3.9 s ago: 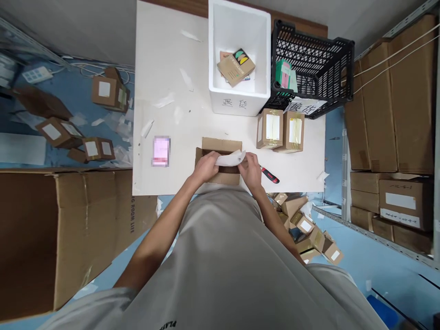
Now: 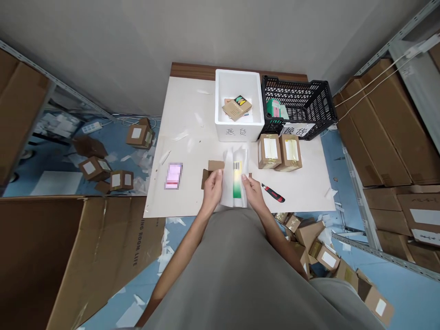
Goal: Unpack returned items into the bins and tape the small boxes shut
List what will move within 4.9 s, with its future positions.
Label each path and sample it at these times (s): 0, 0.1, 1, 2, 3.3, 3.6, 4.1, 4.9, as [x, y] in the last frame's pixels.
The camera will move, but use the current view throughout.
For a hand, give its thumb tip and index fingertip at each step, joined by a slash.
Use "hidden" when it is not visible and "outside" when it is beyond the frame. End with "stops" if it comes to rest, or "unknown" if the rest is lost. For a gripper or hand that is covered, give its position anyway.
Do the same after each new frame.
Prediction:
white foam wrapping sheet: [234, 176] [232, 177] [240, 184] hidden [221, 194] stops
green and yellow card pack: [237, 180] [235, 179] [226, 183] [213, 179] [236, 167] [237, 169] [239, 166] [242, 166]
left hand: [223, 170]/[226, 173] [228, 174]/[228, 176] [222, 183]/[220, 175] [201, 179]/[198, 176] [234, 180]/[227, 176] [237, 182]/[233, 174] [228, 176]/[226, 173] [234, 178]/[229, 170]
right hand: [243, 175]/[241, 186] [242, 175]/[238, 185] [242, 177]/[241, 176] unknown

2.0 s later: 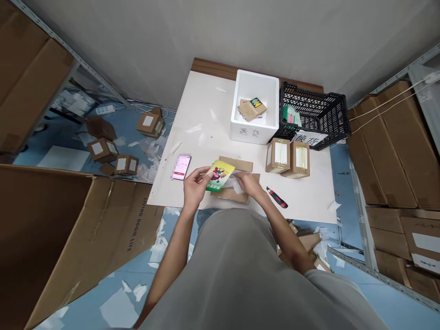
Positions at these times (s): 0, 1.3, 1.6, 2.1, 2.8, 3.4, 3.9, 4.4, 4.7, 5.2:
open small cardboard box: [232, 181] [232, 181] [232, 181] [232, 181] [232, 181] [232, 181] [232, 181] [233, 182] [238, 192] [283, 293]
white foam wrapping sheet: hidden [252, 185] [252, 185] [252, 185] [252, 185] [252, 185] [252, 185] [237, 182] [243, 200] [289, 315]
green and yellow card pack: [219, 176] [242, 167] [244, 169] [246, 166] [249, 167] [244, 163] [249, 104] stops
left hand: [215, 172]/[211, 169] [248, 178]/[240, 173] [250, 180]/[245, 173] [244, 173]/[240, 170] [248, 176]/[242, 168] [242, 168]/[237, 164] [211, 157]/[206, 150] [211, 182]/[209, 183] [216, 186]/[213, 187] [269, 261]/[270, 257]

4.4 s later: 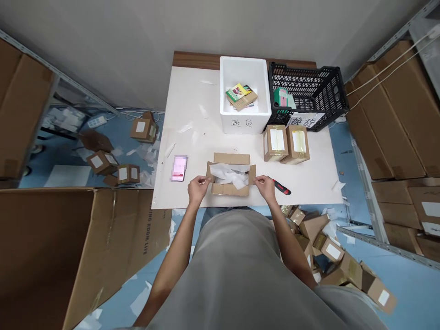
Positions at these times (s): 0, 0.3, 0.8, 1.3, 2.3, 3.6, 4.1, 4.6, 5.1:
open small cardboard box: [231, 175] [237, 191] [300, 296] hidden hidden hidden hidden hidden hidden
white foam wrapping sheet: [230, 175] [236, 193] [299, 297] hidden hidden hidden hidden hidden hidden
slim taped cardboard box with white labels: [276, 143] [276, 143] [276, 143] [276, 143] [276, 139] [231, 178] stops
left hand: [209, 178]/[207, 180] [215, 182]/[212, 183] [276, 248]/[277, 244] [293, 295]/[307, 303] [274, 169]/[272, 167] unknown
right hand: [254, 179]/[255, 181] [261, 194]/[260, 195] [301, 317]/[300, 314] outside [272, 151]/[279, 143] [238, 193]/[251, 167] [239, 187]/[243, 181] [249, 179]/[249, 180] [247, 188]/[246, 183]

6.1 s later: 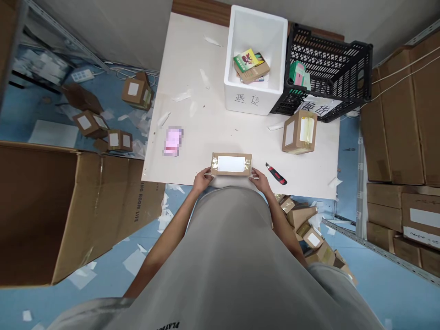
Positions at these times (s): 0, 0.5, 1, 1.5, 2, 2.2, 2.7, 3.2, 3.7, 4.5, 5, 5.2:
slim taped cardboard box with white labels: [231, 164] [232, 160] [231, 159] [247, 159] [238, 159] [231, 160] [216, 157] [219, 157] [229, 159] [230, 167] [240, 167] [234, 168]
left hand: [212, 177]/[213, 168] [213, 166]/[213, 164] [211, 168]/[212, 165] [244, 176]/[248, 172] [227, 168]/[225, 167] [214, 168]/[213, 169] [198, 169]/[197, 169] [202, 169]/[201, 171] [215, 167]/[214, 171] [212, 166]/[211, 164] [234, 174]/[234, 171] [223, 168]/[222, 171]
right hand: [249, 178]/[250, 168] [249, 164]/[249, 161] [249, 169]/[249, 168] [262, 171]/[258, 173] [257, 170]/[254, 169] [250, 170]/[248, 169] [215, 172]/[216, 170] [228, 170]/[230, 169] [243, 172]/[245, 169] [247, 165]/[248, 165] [262, 164]/[261, 167] [257, 165]/[257, 168]

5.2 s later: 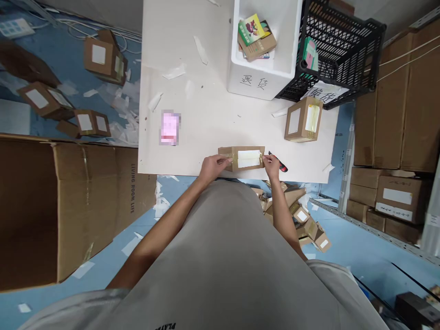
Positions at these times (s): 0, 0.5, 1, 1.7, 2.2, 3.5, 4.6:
slim taped cardboard box with white labels: [242, 159] [233, 158] [230, 156] [233, 153] [233, 153] [225, 155] [227, 154]
taped cardboard box with white labels: [304, 120] [304, 120] [304, 120] [305, 118] [280, 111] stops
red and black utility knife: [280, 165] [280, 165] [280, 165] [280, 165] [280, 165] [221, 159] [232, 158]
left hand: [231, 159]/[230, 161] [217, 161]/[214, 161] [217, 150]/[213, 137] [291, 149]/[294, 133] [265, 139]/[265, 126] [210, 158]/[212, 151] [210, 155]/[210, 150]
right hand: [263, 155]/[262, 157] [253, 158]/[252, 159] [258, 149]/[262, 147] [294, 135]/[307, 130] [273, 133]/[290, 124] [222, 161]/[222, 155] [229, 156]/[225, 155]

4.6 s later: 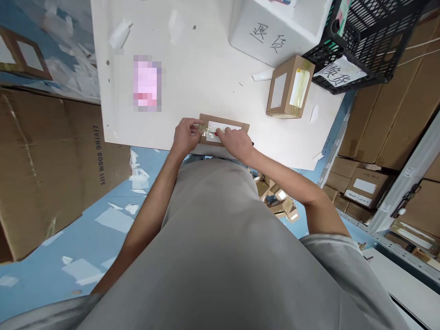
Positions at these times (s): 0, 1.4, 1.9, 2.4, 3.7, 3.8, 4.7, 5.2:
slim taped cardboard box with white labels: [223, 132] [224, 132] [234, 135] [233, 136] [235, 134] [235, 134] [239, 134] [235, 135]
red and black utility knife: [230, 138] [258, 141] [277, 146] [265, 145] [269, 144] [269, 145] [275, 151] [227, 143]
left hand: [202, 131]/[202, 124] [203, 130]/[203, 124] [210, 134]/[213, 127] [210, 134]/[210, 126] [248, 145]/[248, 138] [248, 145]/[248, 138] [245, 141]/[244, 131] [220, 121]/[216, 119]
right hand: [226, 136]/[221, 134] [251, 138]/[244, 136] [268, 147]/[261, 145] [254, 143]/[250, 142] [256, 147]/[254, 139] [256, 147]/[255, 139] [261, 154]/[258, 147] [222, 146]/[221, 136]

